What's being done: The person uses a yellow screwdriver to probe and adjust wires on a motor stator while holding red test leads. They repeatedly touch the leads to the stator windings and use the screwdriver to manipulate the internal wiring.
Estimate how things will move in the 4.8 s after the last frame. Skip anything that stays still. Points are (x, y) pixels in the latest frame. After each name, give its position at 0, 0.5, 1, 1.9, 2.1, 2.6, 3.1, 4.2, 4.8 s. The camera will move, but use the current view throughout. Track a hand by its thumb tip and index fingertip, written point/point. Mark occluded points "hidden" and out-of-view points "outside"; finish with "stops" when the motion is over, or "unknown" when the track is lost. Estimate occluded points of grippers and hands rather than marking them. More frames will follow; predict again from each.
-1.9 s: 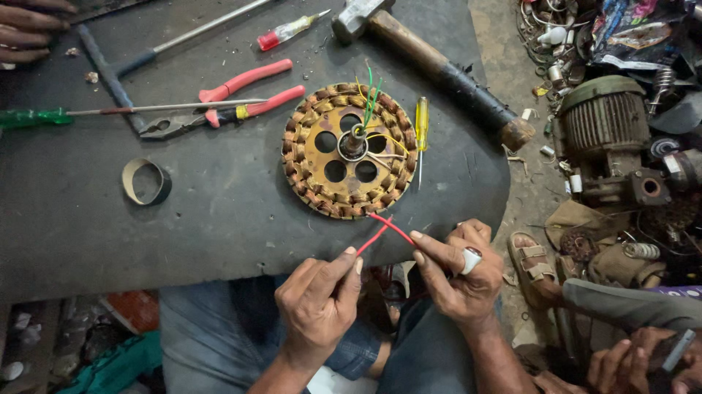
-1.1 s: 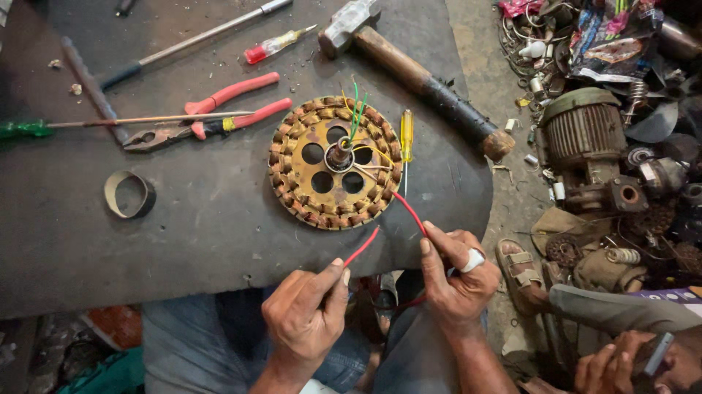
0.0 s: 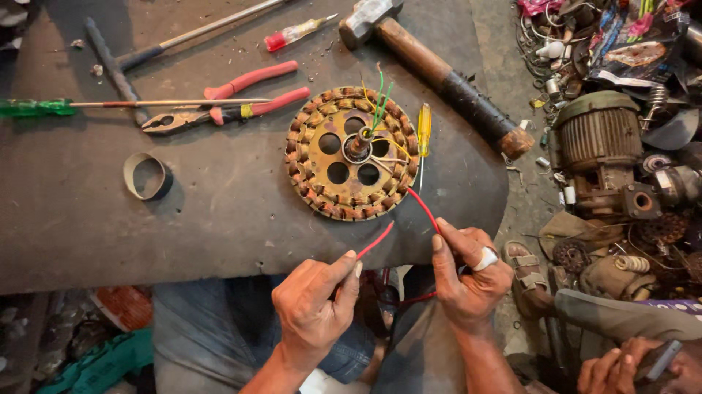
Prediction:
red test lead: (373, 244) (372, 244) (357, 244) (353, 241) (354, 242) (350, 240) (350, 245) (348, 248) (334, 242)
red test lead: (427, 210) (427, 210) (425, 209) (425, 210) (426, 211) (425, 209) (425, 208) (398, 232) (391, 244)
left hand: (356, 265)/(352, 255) (357, 265)/(352, 254) (344, 268)/(338, 261) (345, 265)/(336, 259) (344, 266)/(337, 261) (341, 266)/(332, 256) (339, 269)/(332, 264) (331, 271)/(325, 267) (322, 267)/(314, 259)
right hand: (438, 237)/(442, 223) (439, 238)/(441, 223) (438, 237)/(441, 222) (437, 238)/(440, 221) (437, 237)/(441, 220) (438, 237)/(441, 220) (438, 237)/(441, 221) (416, 254)/(416, 239) (415, 268)/(412, 252)

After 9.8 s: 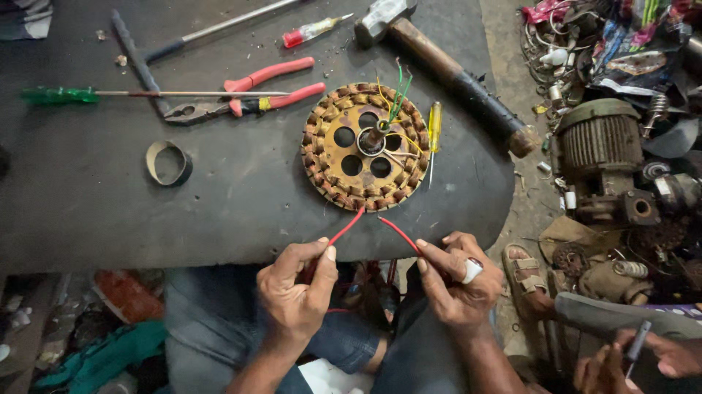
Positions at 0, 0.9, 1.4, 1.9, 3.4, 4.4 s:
red test lead: (344, 230) (227, 285) outside (287, 335) (321, 309) (321, 309)
red test lead: (403, 234) (290, 352) outside (295, 333) (328, 314) (328, 314)
left hand: (328, 253)/(325, 246) (223, 389)/(242, 366) outside unknown
right hand: (424, 256)/(423, 243) (290, 382)/(323, 334) outside outside (451, 197)/(454, 190) (424, 210)/(437, 198)

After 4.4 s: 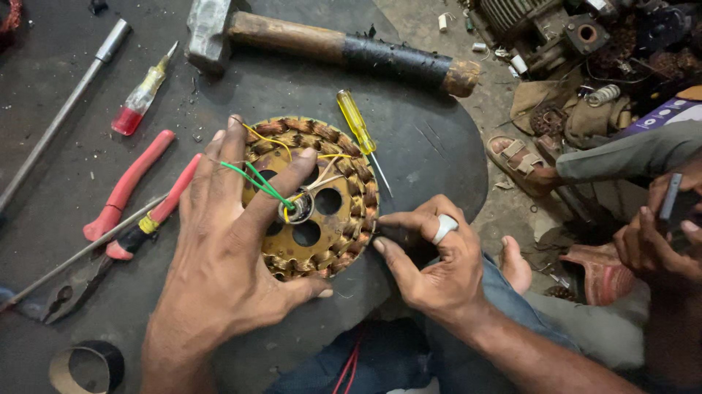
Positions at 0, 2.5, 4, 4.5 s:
left hand: (326, 289)/(309, 158) outside outside (428, 383)/(401, 367)

